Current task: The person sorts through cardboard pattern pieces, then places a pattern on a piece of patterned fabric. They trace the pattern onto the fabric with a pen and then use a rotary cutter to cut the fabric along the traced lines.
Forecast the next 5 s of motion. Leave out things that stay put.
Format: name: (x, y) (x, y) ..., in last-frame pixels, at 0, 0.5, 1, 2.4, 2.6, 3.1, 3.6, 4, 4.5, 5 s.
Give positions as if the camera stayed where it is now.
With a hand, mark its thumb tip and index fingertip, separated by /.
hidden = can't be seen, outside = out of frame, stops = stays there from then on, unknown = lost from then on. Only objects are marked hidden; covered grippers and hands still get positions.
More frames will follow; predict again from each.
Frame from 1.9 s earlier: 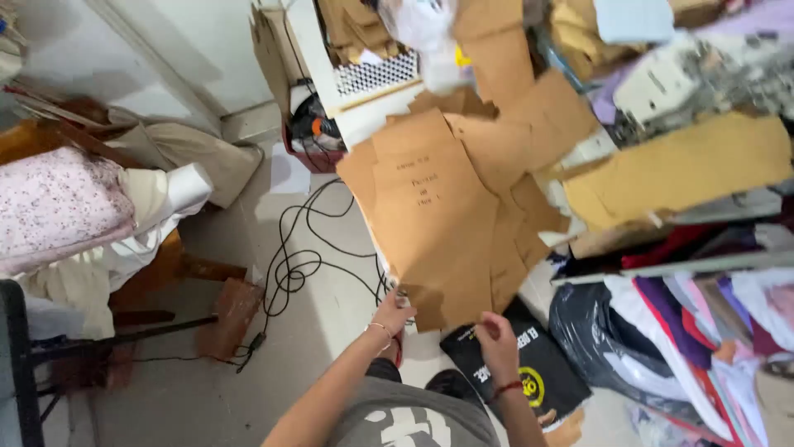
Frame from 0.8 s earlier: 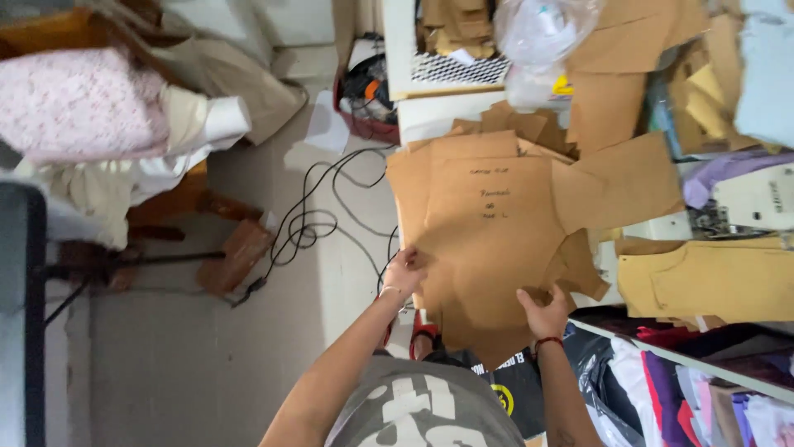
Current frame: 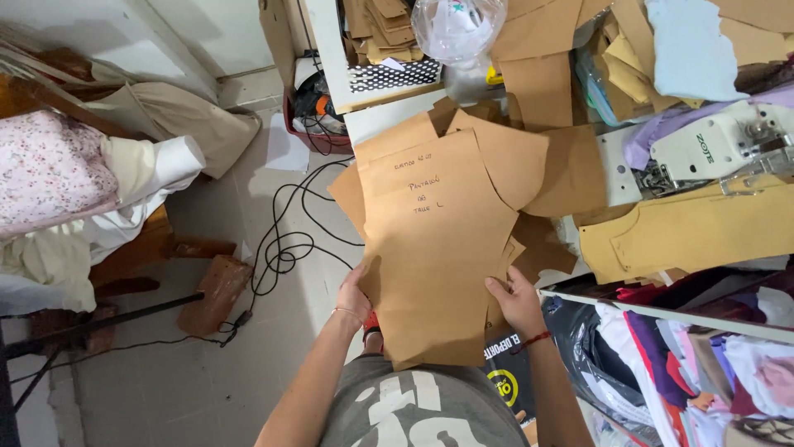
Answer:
cardboard trouser pattern, size L: (432, 246) (440, 254) (440, 222) (693, 79) stops
small cardboard sleeve pattern: (511, 159) (511, 159) hidden (495, 189) (490, 192) (430, 303) (395, 290) (406, 283) (404, 276) (387, 276)
cardboard pattern with narrow tab: (571, 171) (571, 171) (571, 171) (571, 171) (571, 171) (571, 171) (565, 177) (667, 248) (683, 233) (685, 240)
cardboard trouser pattern, size S: hidden hidden hidden (475, 233) (475, 233) (475, 233) (475, 233) (475, 233) (475, 233) (461, 250)
left hand: (367, 262)/(367, 262) (379, 268)/(365, 247) (346, 256)/(341, 236) (393, 311)/(388, 297) (398, 307)/(394, 291) (397, 301)/(395, 289) (364, 297)/(359, 284) (374, 289)/(369, 278) (375, 283)/(371, 275) (357, 288)/(352, 281)
right hand: (487, 279)/(492, 267) (481, 287)/(500, 280) (491, 275)/(505, 240) (507, 230)/(515, 232) (499, 235)/(508, 233) (477, 283)/(474, 277) (529, 219)/(543, 208) (641, 298)/(647, 289) (642, 290)/(662, 292) (480, 284)/(496, 283)

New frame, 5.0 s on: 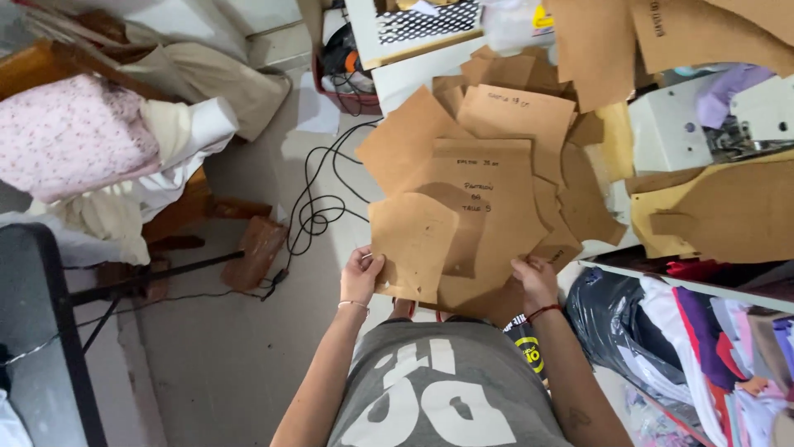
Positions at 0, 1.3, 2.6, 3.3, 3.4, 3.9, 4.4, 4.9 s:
small cardboard sleeve pattern: (411, 246) (368, 221) (346, 210) (350, 225) (350, 228) (340, 245) (346, 240) (346, 236)
cardboard trouser pattern, size S: (486, 223) (640, 150) outside stops
cardboard trouser pattern, size XXL: (399, 139) (399, 139) (561, 198) outside outside stops
cardboard trouser pattern, size XS: (519, 120) (519, 120) (519, 120) (519, 120) (519, 120) (494, 187) (491, 187) (497, 196)
left hand: (380, 257)/(376, 250) (350, 240)/(345, 237) (335, 232)/(335, 234) (338, 244)/(337, 242) (338, 246)/(336, 247) (330, 264)/(326, 261) (337, 254)/(334, 252) (335, 254)/(335, 250)
right hand: (509, 256)/(526, 255) (628, 226)/(643, 241) (714, 266)/(715, 288) (723, 102)/(753, 78) (610, 129)/(620, 114) (517, 220)/(528, 231) (518, 205)/(544, 217) (544, 197)/(572, 208)

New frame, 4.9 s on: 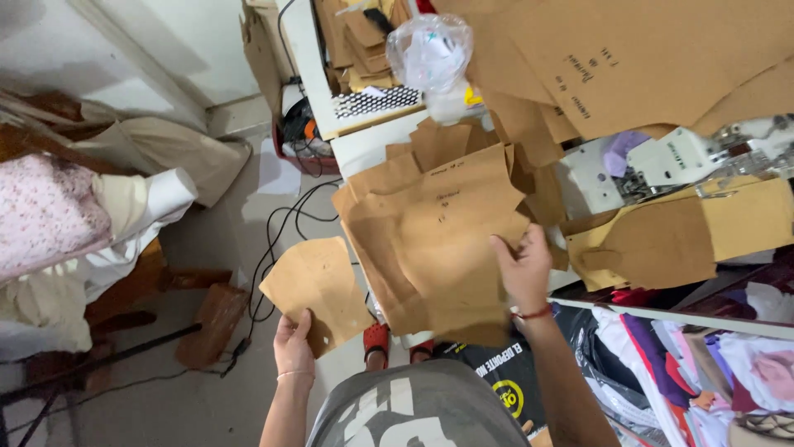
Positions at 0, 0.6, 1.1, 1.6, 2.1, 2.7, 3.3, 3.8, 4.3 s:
small cardboard sleeve pattern: (316, 292) (316, 286) (317, 286) (329, 288) (320, 283) (323, 291) (316, 284) (335, 278) (336, 291)
cardboard trouser pattern, size XS: (453, 242) (655, 112) (643, 73) (643, 73) (643, 73) hidden hidden hidden hidden
cardboard trouser pattern, 24 months: (370, 255) (370, 255) (370, 255) (414, 250) (558, 116) (677, 123) stops
folded rectangular cardboard pattern: hidden (383, 177) (383, 177) (383, 177) (383, 177) (383, 177) (443, 182) (646, 75) (558, 90)
left hand: (306, 311)/(306, 307) (306, 306)/(306, 304) (308, 304)/(307, 298) (316, 304)/(312, 304) (309, 301)/(310, 297) (310, 307)/(308, 305) (306, 303)/(306, 301) (322, 295)/(322, 291) (323, 307)/(320, 311)
right hand: (492, 240)/(517, 248) (728, 137)/(773, 125) (639, 147)/(670, 136) (471, 260)/(494, 244) (613, 199)/(624, 209) (470, 268)/(485, 257) (530, 268)/(533, 264) (585, 154)/(593, 151) (514, 270)/(519, 274)

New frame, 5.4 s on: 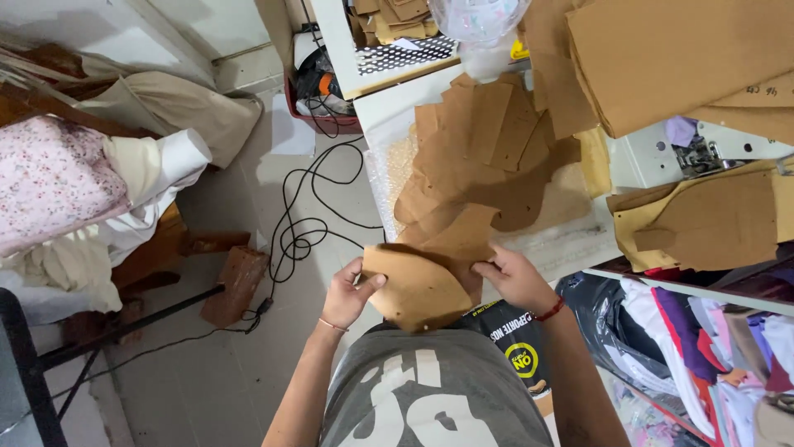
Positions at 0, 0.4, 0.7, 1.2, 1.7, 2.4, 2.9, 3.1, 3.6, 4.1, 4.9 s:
small cardboard sleeve pattern: (414, 288) (390, 264) (375, 250) (363, 261) (335, 252) (316, 262) (318, 257) (314, 264) (305, 263) (269, 279) (263, 294)
cardboard romper pattern with neck strap: (462, 242) (419, 237) (424, 217) (378, 211) (344, 191) (328, 205) (330, 202) (317, 213) hidden hidden hidden
small creased cardboard sleeve pattern: (502, 124) (502, 124) (501, 124) (502, 142) (402, 246) (378, 258) (384, 256) (377, 259) hidden hidden hidden
creased cardboard bodysuit pattern: (462, 143) (462, 143) (462, 143) (462, 143) (462, 143) (497, 154) (489, 151) (462, 166) (374, 232) (326, 237) (317, 250)
left hand: (386, 278)/(381, 270) (369, 256)/(360, 242) (360, 260)/(348, 257) (351, 275)/(341, 271) (355, 271)/(342, 263) (359, 281)/(336, 276) (365, 278)/(348, 274) (358, 279)/(346, 278) (349, 278)/(340, 272) (331, 284)/(310, 281) (326, 296)/(305, 294)
right hand: (477, 260)/(471, 252) (471, 231)/(474, 224) (501, 158)/(535, 154) (495, 180)/(503, 185) (426, 279)/(435, 270) (513, 213)/(549, 215) (515, 213)/(520, 213) (483, 249)/(485, 241) (442, 285)/(439, 269) (503, 208)/(508, 211) (504, 189)/(510, 201)

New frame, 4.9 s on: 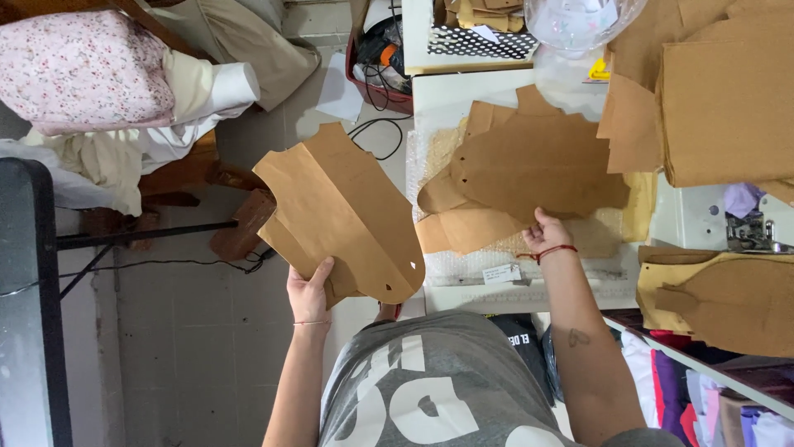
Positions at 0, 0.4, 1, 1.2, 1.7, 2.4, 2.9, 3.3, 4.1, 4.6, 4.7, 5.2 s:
small cardboard sleeve pattern: (278, 236) (266, 238) (295, 222) (266, 251) (85, 442) outside outside outside hidden hidden hidden hidden
creased cardboard bodysuit pattern: (341, 209) (329, 210) (370, 210) (347, 229) (79, 370) outside outside outside hidden hidden hidden hidden
creased cardboard bodysuit pattern: (536, 164) (550, 197) (510, 190) (461, 194) (200, 313) outside outside outside outside outside stops
left hand: (336, 256)/(317, 249) (325, 255)/(306, 249) (347, 252)/(334, 242) (314, 273)/(308, 260) (152, 440)/(154, 423) outside outside outside outside outside outside outside
right hand: (536, 206)/(539, 220) (542, 245)/(539, 247) (514, 244)/(512, 228) (486, 233)/(484, 218) (273, 298)/(267, 278) outside outside outside outside outside outside outside

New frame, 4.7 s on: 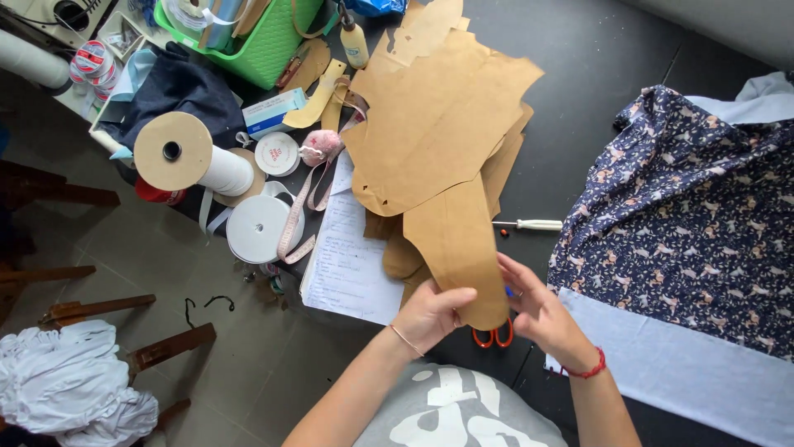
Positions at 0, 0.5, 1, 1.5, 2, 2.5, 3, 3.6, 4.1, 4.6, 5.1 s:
long cardboard leg pattern: (457, 248) (606, 323) (678, 227) (766, 180) (766, 180) (766, 180) (766, 180) (766, 180) hidden hidden hidden
long cardboard leg pattern: (402, 258) (402, 258) (465, 222) (607, 265) (582, 260) (637, 222) stops
long cardboard leg pattern: (426, 319) (426, 319) (426, 319) (426, 319) (426, 319) (426, 319) (461, 268) (471, 228) (558, 240) (541, 237) (661, 346)
left hand: (474, 287)/(476, 266) (499, 275)/(489, 256) (487, 265)/(465, 233) (625, 352)/(626, 332) (510, 305)/(501, 275) (482, 292)/(462, 253) (446, 273)/(449, 247) (443, 294)/(436, 265) (524, 295)/(523, 258) (517, 298)/(489, 264) (590, 302)/(591, 282)
right hand: (511, 308)/(495, 257) (613, 359)/(606, 331) (622, 275)/(629, 258) (639, 294)/(602, 275) (581, 302)/(589, 272) (592, 293)/(600, 260) (595, 316)/(589, 291) (595, 331)/(585, 307) (594, 369)/(586, 323) (570, 346)/(565, 310) (757, 432)/(736, 393)

